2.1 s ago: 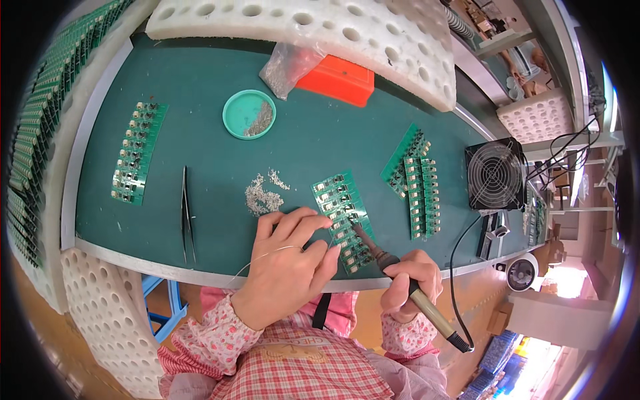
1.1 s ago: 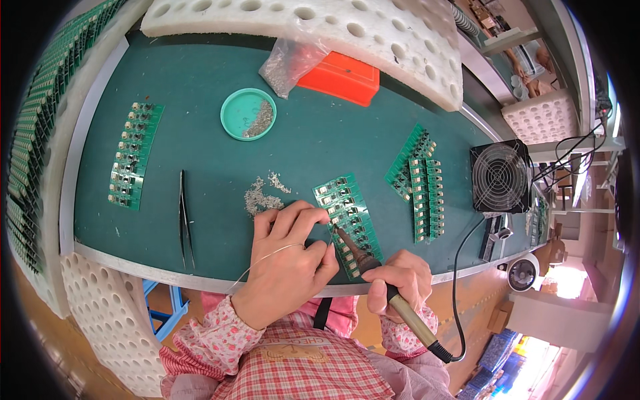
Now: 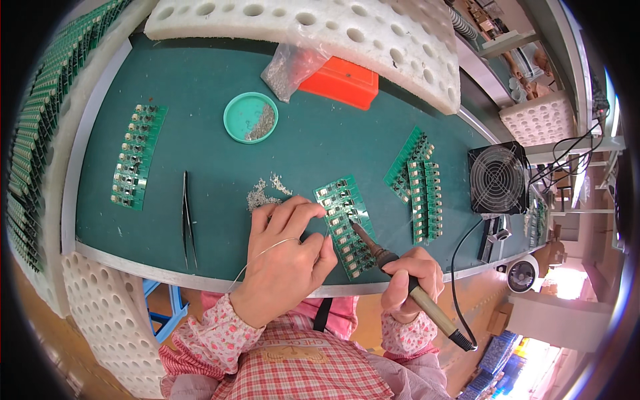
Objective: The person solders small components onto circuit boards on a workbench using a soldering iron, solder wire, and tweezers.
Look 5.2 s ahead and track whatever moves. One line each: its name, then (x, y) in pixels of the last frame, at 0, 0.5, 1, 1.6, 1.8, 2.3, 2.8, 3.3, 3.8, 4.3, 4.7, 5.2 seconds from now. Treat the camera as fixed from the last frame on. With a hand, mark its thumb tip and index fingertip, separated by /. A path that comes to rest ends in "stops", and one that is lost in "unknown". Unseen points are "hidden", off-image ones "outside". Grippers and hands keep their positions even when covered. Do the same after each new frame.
soldering iron: (402, 277) (392, 270) (380, 273) (390, 278) (398, 271) (388, 263) (377, 265) (366, 273) (398, 265) (396, 271) (389, 276) (376, 278)
left hand: (324, 245)/(309, 253) (323, 243)/(309, 250) (325, 244)/(312, 249) (322, 244)/(309, 251) (323, 242)/(308, 249) (322, 236)/(309, 239) (322, 235)/(310, 240) (318, 236)/(305, 241) (319, 233)/(304, 240) (320, 238)/(303, 247) (322, 241)/(306, 248) (321, 242)/(307, 249)
right hand: (386, 264)/(390, 265) (374, 258)/(379, 258) (362, 264)/(367, 260) (374, 269)/(378, 267) (381, 258)/(386, 258) (369, 251)/(374, 248) (362, 255)/(366, 253) (351, 259)/(354, 257) (383, 252)/(386, 252) (383, 258)/(386, 257) (380, 268)/(380, 266) (359, 266)/(364, 265)

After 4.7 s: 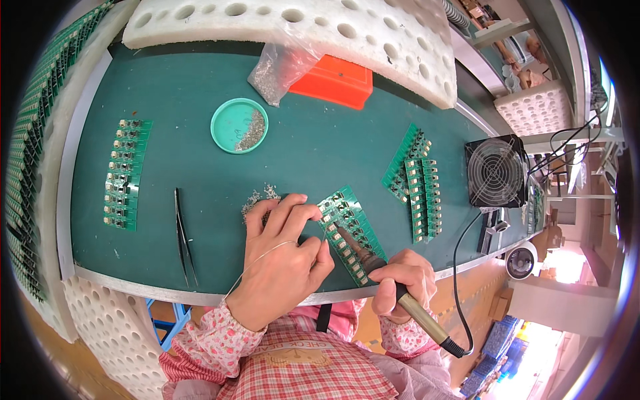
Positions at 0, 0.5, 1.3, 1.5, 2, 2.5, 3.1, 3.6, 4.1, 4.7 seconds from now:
soldering iron: (391, 282) (378, 285) (392, 283) (392, 279) (398, 270) (394, 261) (373, 274) (365, 280) (386, 273) (375, 276)
right hand: (381, 274)/(381, 271) (360, 272)/(366, 272) (380, 275)/(381, 272) (375, 268)/(380, 266) (381, 259)/(383, 259) (376, 251)/(377, 252) (354, 264)/(359, 262) (349, 266)/(351, 264) (369, 261)/(372, 259) (354, 264)/(360, 261)

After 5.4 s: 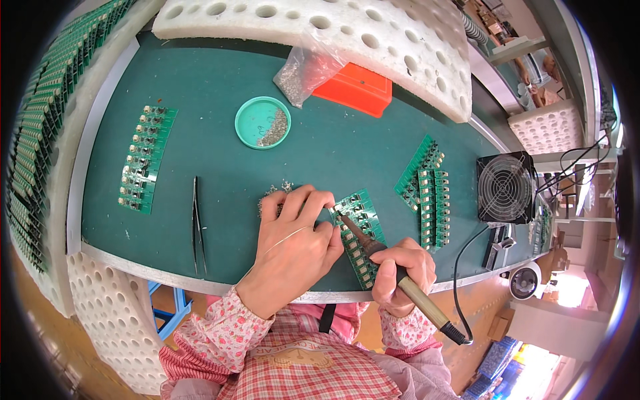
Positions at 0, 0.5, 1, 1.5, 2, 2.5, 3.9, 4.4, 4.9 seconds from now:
soldering iron: (394, 268) (385, 270) (393, 277) (405, 268) (407, 244) (414, 255) stops
strand of solder wire: (287, 236) (290, 239) (285, 240) (284, 239) (268, 235) (282, 234) (275, 227) (279, 230) (272, 231)
green circuit board panel: (360, 237) (361, 237) (360, 238) (361, 239) (368, 232) (374, 235) (361, 239) stops
left hand: (328, 235)/(317, 241) (332, 235)/(320, 238) (327, 240)/(313, 248) (327, 240)/(312, 247) (324, 228)/(314, 238) (342, 226)/(347, 222) (334, 222)/(340, 216) (337, 223)/(347, 218) (339, 223)/(347, 216)
right hand: (374, 255)/(380, 255) (368, 257)/(373, 254) (375, 266)/(379, 263) (384, 262)/(396, 251) (357, 259)/(412, 228) (360, 266)/(428, 242) (378, 262)/(415, 242) stops

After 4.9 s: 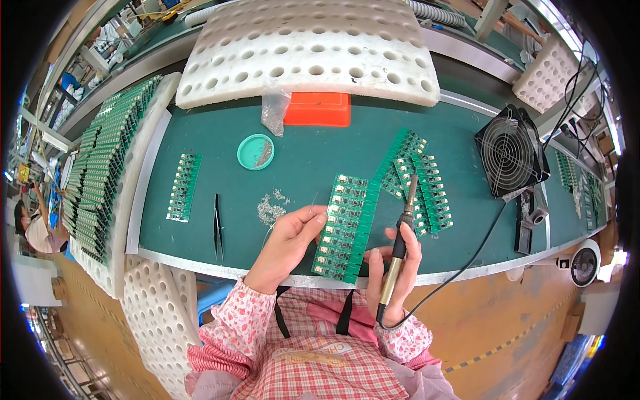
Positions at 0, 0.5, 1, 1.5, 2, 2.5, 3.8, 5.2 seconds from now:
soldering iron: (401, 241) (401, 239) (406, 239) (419, 233) (461, 216) (444, 236) (383, 265) (362, 241)
strand of solder wire: (272, 228) (270, 233) (240, 234) (214, 233) (190, 233) (199, 247) (288, 285) (198, 204)
green circuit board panel: (346, 229) (349, 227) (234, 187) (183, 191) stops
green circuit board panel: (434, 192) (434, 192) (434, 192) (434, 192) (442, 185) (406, 197) (342, 242) (341, 243)
black tweezers: (217, 226) (217, 226) (217, 226) (217, 226) (217, 226) (217, 226) (217, 226) (216, 206)
left hand: (324, 217)/(337, 213) (328, 213)/(342, 212) (212, 184)/(221, 177) (165, 187)/(164, 182) (231, 225)/(213, 213) (245, 241)/(225, 220) (325, 294)/(305, 295) (221, 222)/(216, 208)
right hand: (371, 251)/(403, 224) (371, 249)/(405, 220) (381, 248)/(410, 218) (399, 238)/(416, 212) (452, 214)/(465, 189) (428, 241)/(430, 228) (362, 287)/(367, 277) (342, 263)/(344, 237)

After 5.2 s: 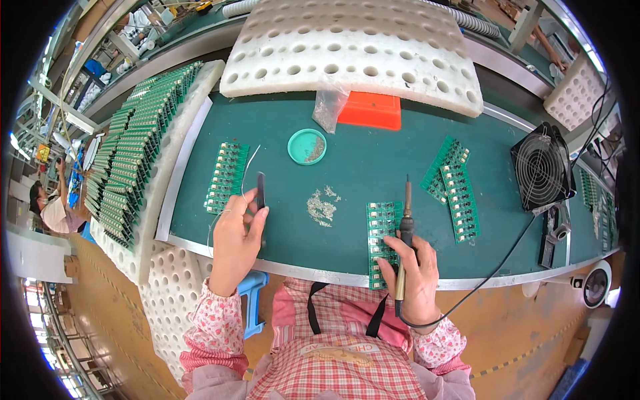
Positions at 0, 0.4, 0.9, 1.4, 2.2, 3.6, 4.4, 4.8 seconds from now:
soldering iron: (405, 243) (391, 239) (399, 240) (399, 240) (430, 209) (437, 240) (445, 250) (452, 242)
strand of solder wire: (240, 195) (264, 197) (274, 213) (279, 217) (317, 231) (341, 210) stops
black tweezers: (260, 198) (267, 208) (277, 218) (281, 221) (342, 233) (349, 209) stops
left hand: (264, 215)/(258, 200) (285, 222)/(282, 211) (295, 224)/(295, 216) (297, 226)/(298, 219) (349, 237)/(354, 228) (357, 219)/(360, 210) stops
right hand: (382, 264)/(390, 239) (368, 262)/(377, 231) (371, 265)/(383, 232) (371, 266)/(383, 233) (395, 236)/(399, 206) (416, 254)/(428, 229) (429, 255)/(439, 240) (455, 258)/(454, 241)

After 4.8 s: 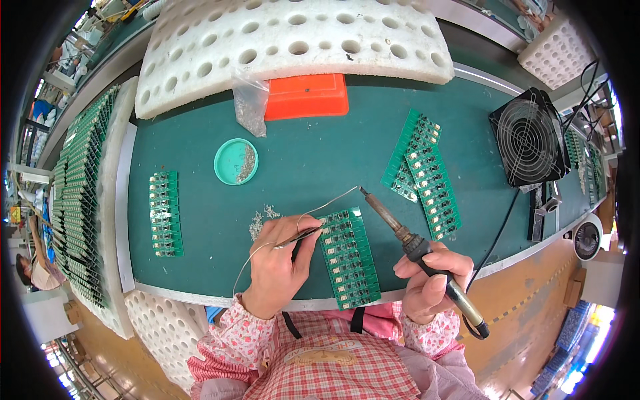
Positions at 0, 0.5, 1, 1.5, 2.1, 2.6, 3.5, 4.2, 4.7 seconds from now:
soldering iron: (428, 260) (427, 259) (397, 270) (387, 267) (388, 276) (405, 268) (409, 264) stops
strand of solder wire: (295, 226) (294, 225) (297, 228) (299, 226) (301, 225) (296, 223) (259, 220) (262, 219) (273, 228)
black tweezers: (297, 237) (297, 236) (301, 236) (304, 237) (305, 233) (302, 230) (265, 230) (269, 228) (279, 240)
left hand: (313, 232)/(314, 224) (313, 232)/(314, 224) (314, 231)/(314, 225) (316, 234)/(317, 221) (316, 232)/(312, 232) (316, 230)/(304, 237) (280, 229)/(281, 222) (284, 226)/(284, 221) (287, 228)/(287, 220)
right hand: (432, 282)/(430, 256) (429, 284)/(430, 259) (390, 269)/(387, 264) (373, 267)/(375, 260) (371, 274)/(372, 268) (393, 266)/(395, 260) (408, 260)/(406, 255) stops

